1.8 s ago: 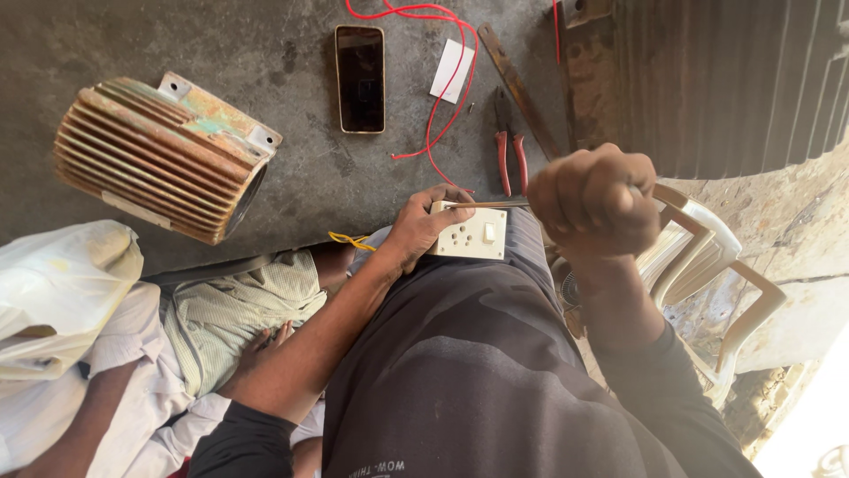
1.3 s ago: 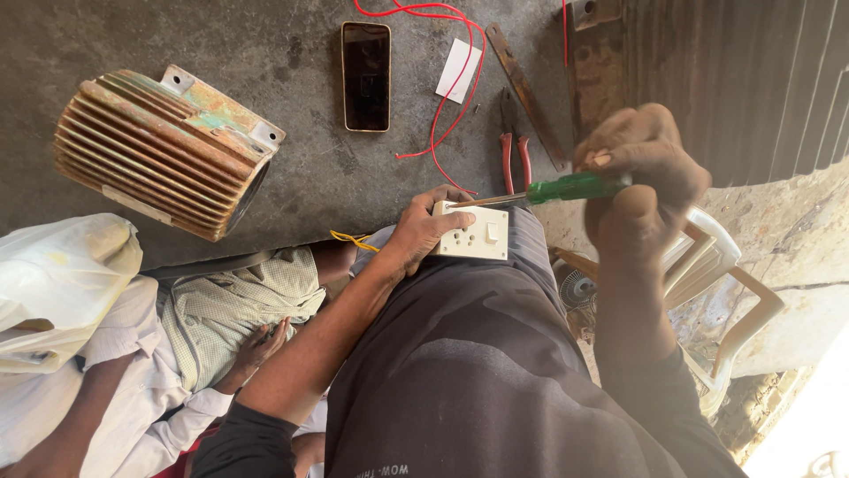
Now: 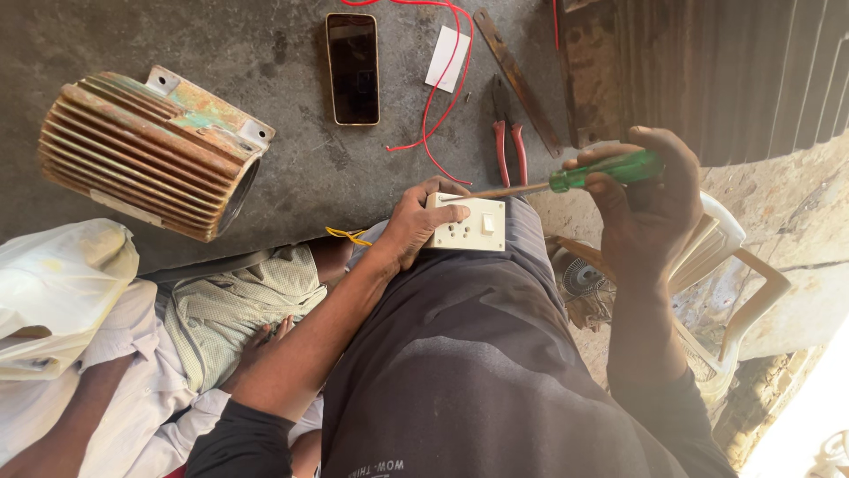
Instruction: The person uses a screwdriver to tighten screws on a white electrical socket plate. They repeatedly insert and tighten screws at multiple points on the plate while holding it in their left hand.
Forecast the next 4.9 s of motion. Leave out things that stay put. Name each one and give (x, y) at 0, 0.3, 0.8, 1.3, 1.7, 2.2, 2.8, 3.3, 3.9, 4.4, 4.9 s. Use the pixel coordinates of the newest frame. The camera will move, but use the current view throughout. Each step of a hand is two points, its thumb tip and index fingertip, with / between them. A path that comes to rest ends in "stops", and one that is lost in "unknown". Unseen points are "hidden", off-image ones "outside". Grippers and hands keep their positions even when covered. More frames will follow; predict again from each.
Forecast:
white electrical socket box: (468, 223) (467, 222) (466, 220) (462, 224) (459, 226) (464, 218) (443, 145) (428, 108) (443, 80) (390, 83) (317, 134)
green-handled screwdriver: (560, 182) (565, 174) (492, 165) (490, 188) (483, 194) (490, 186) (505, 178) (497, 171) (503, 167) (506, 159) (436, 140)
left hand: (463, 213)/(465, 197) (464, 212)/(464, 196) (465, 220)/(462, 191) (463, 228)/(457, 191) (456, 226)/(451, 193) (471, 236)/(442, 188) (454, 177)/(455, 151) (437, 154)/(439, 119) (452, 126)/(462, 108) (402, 108)/(371, 74) (316, 156)/(271, 130)
right hand: (595, 175)/(636, 140) (609, 167)/(656, 126) (473, 188)/(470, 161) (449, 203)/(445, 187) (444, 206)/(438, 189) (456, 204)/(454, 187) (468, 179)/(468, 165) (458, 150)/(454, 141) (464, 136)/(460, 122) (474, 109)/(476, 111) (378, 126)/(380, 114)

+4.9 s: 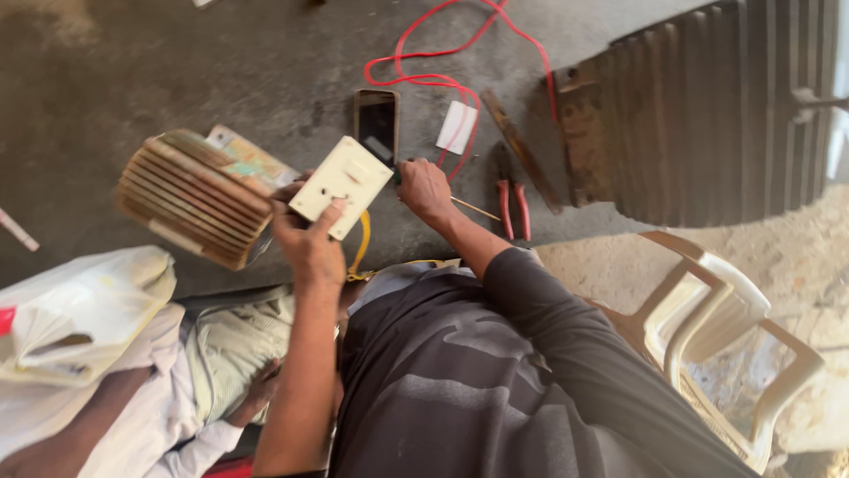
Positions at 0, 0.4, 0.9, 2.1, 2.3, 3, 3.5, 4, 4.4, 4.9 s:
white electrical socket box: (341, 187) (335, 191) (387, 196) (432, 240) (436, 253) (440, 269) (436, 273) stops
green-handled screwdriver: (447, 197) (474, 200) (494, 158) (548, 241) (532, 249) (516, 280) (505, 267) (519, 252) (510, 251) (521, 245)
left hand: (338, 205)/(304, 183) (324, 203)/(308, 184) (375, 205)/(356, 182) (417, 244)/(417, 215) (418, 255)/(424, 227) (428, 265)/(431, 245) (428, 259)/(429, 251) stops
right hand: (396, 183)/(399, 173) (424, 182)/(423, 177) (470, 140)/(486, 146) (652, 195)/(584, 244) (621, 204)/(569, 252) (574, 264)/(551, 295) (544, 249)/(520, 261) (566, 226)/(541, 248) (518, 242)/(536, 207) (554, 225)/(553, 221)

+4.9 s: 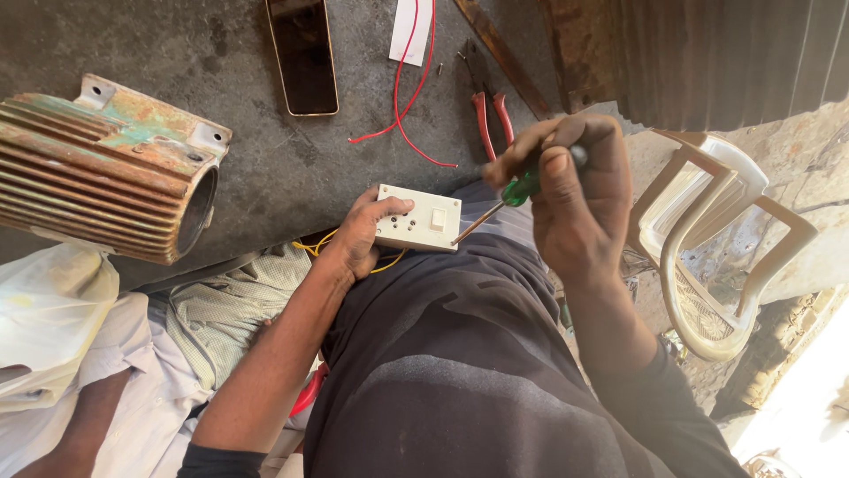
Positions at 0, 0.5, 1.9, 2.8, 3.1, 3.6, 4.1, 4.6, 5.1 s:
green-handled screwdriver: (515, 194) (508, 205) (512, 187) (498, 185) (512, 188) (513, 183) (517, 184) (514, 199) (514, 181)
left hand: (406, 203)/(405, 195) (407, 207)/(403, 198) (403, 209)/(403, 199) (407, 203)/(406, 195) (406, 203)/(408, 195) (404, 203)/(406, 195) (412, 210)/(409, 192) (422, 239)/(413, 198) (419, 234)/(409, 198)
right hand: (558, 163)/(556, 154) (533, 168)/(531, 174) (573, 131)/(547, 145) (548, 139)/(527, 158) (540, 168)/(539, 130) (538, 160)/(542, 119) (539, 168)/(550, 123) (532, 184)/(542, 147) (542, 161)/(552, 118)

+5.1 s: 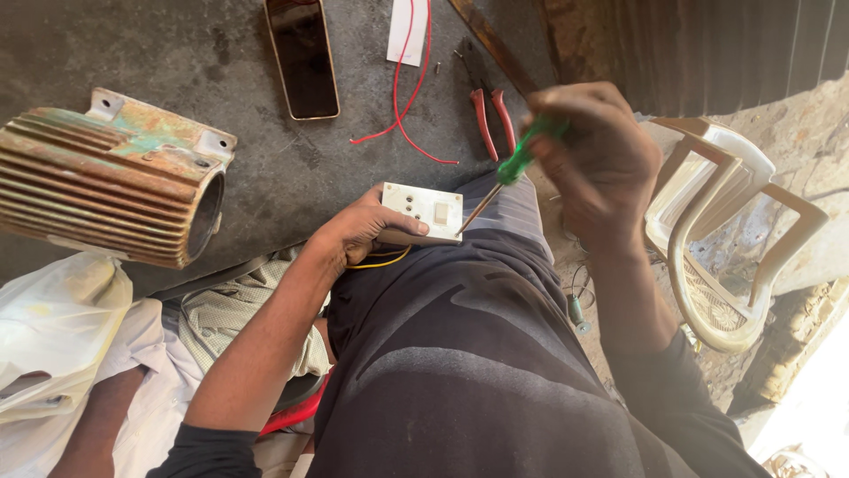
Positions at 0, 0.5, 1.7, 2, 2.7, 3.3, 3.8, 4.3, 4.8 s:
white electrical socket box: (422, 214) (423, 212) (424, 212) (425, 211) (372, 161) (327, 130) (378, 131) (383, 134) (336, 105)
green-handled screwdriver: (511, 170) (501, 172) (504, 169) (506, 168) (533, 61) (444, 52) (462, 69) stops
left hand: (421, 229)/(411, 195) (420, 230)/(409, 194) (423, 228)/(412, 193) (422, 227)/(412, 191) (386, 185)/(345, 148) (358, 147)/(296, 132) (387, 140)/(353, 125) (383, 140)/(357, 118) (361, 118)/(298, 94)
right hand: (537, 147)/(544, 104) (516, 142)/(523, 104) (532, 137)/(527, 98) (524, 139)/(532, 99) outside (432, 21)/(425, 23) (398, 71)/(368, 77) (397, 69)/(364, 72) (400, 72)/(383, 76)

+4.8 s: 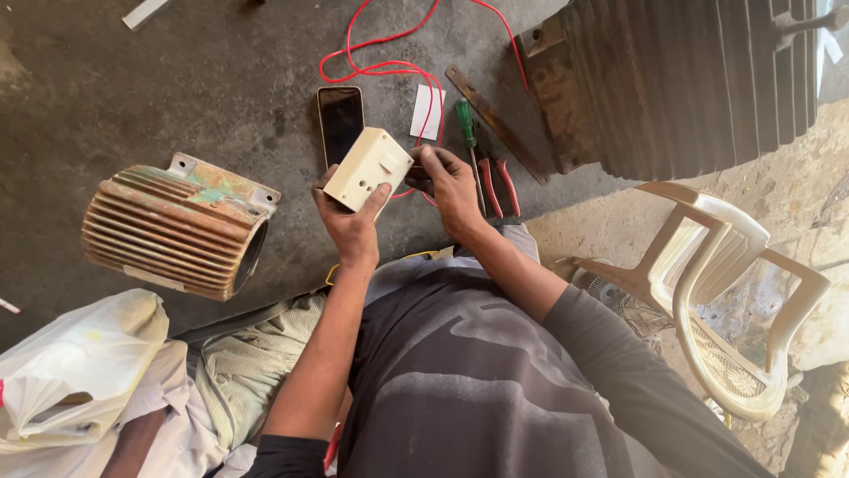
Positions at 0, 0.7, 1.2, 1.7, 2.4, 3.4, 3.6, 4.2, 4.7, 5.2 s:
white electrical socket box: (367, 171) (412, 200) (416, 201) (353, 181) (338, 185) (419, 207) (416, 197) (415, 194) (422, 205) (421, 203)
green-handled screwdriver: (471, 146) (471, 146) (471, 146) (471, 146) (473, 139) (495, 178) (486, 195) (479, 191) (465, 220) (466, 218)
left hand: (387, 181)/(338, 162) (415, 212)/(421, 201) (423, 232)/(441, 214) (364, 205)/(325, 173) (339, 208)/(308, 177) (403, 202)/(404, 184) (397, 195)/(397, 181) (391, 195)/(396, 168) (402, 200)/(406, 182) (407, 203)/(406, 178)
right hand: (421, 147)/(406, 150) (420, 168)/(402, 164) (424, 156)/(400, 158) (417, 184)/(411, 181) (465, 148)/(477, 147) (465, 210)/(508, 148) (462, 215)/(489, 174) (456, 209)/(481, 169) (506, 233)/(477, 192) (543, 212)/(480, 215)

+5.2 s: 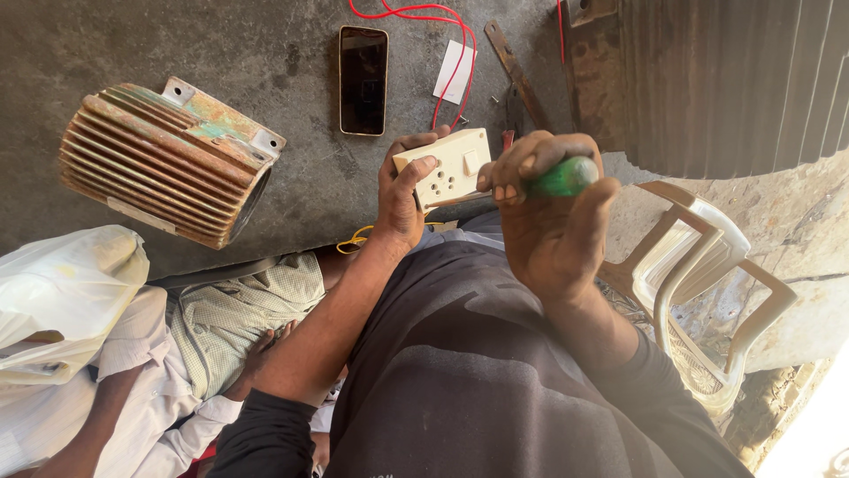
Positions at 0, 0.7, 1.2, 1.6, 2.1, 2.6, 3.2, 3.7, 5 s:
white electrical socket box: (444, 167) (422, 152) (427, 155) (414, 156) (416, 155) (419, 157) (432, 158) (428, 154) (421, 150)
green-handled screwdriver: (528, 186) (506, 251) (471, 250) (473, 227) (471, 220) (478, 213) (502, 216) (499, 209) (486, 195)
left hand: (430, 165)/(430, 138) (402, 159)/(398, 135) (407, 159)/(404, 135) (391, 152)/(389, 134) (392, 151)/(392, 133) (396, 153)/(396, 134) (414, 156)/(405, 133) (409, 153)/(403, 131) (400, 143)/(393, 127)
right hand: (618, 190)/(536, 185) (571, 299)/(545, 311) (485, 324)/(519, 263) (495, 246)/(525, 222) (477, 244)/(506, 216) (492, 238)/(516, 202) (517, 236)/(559, 189) (531, 233)/(554, 189) (505, 210)/(540, 175)

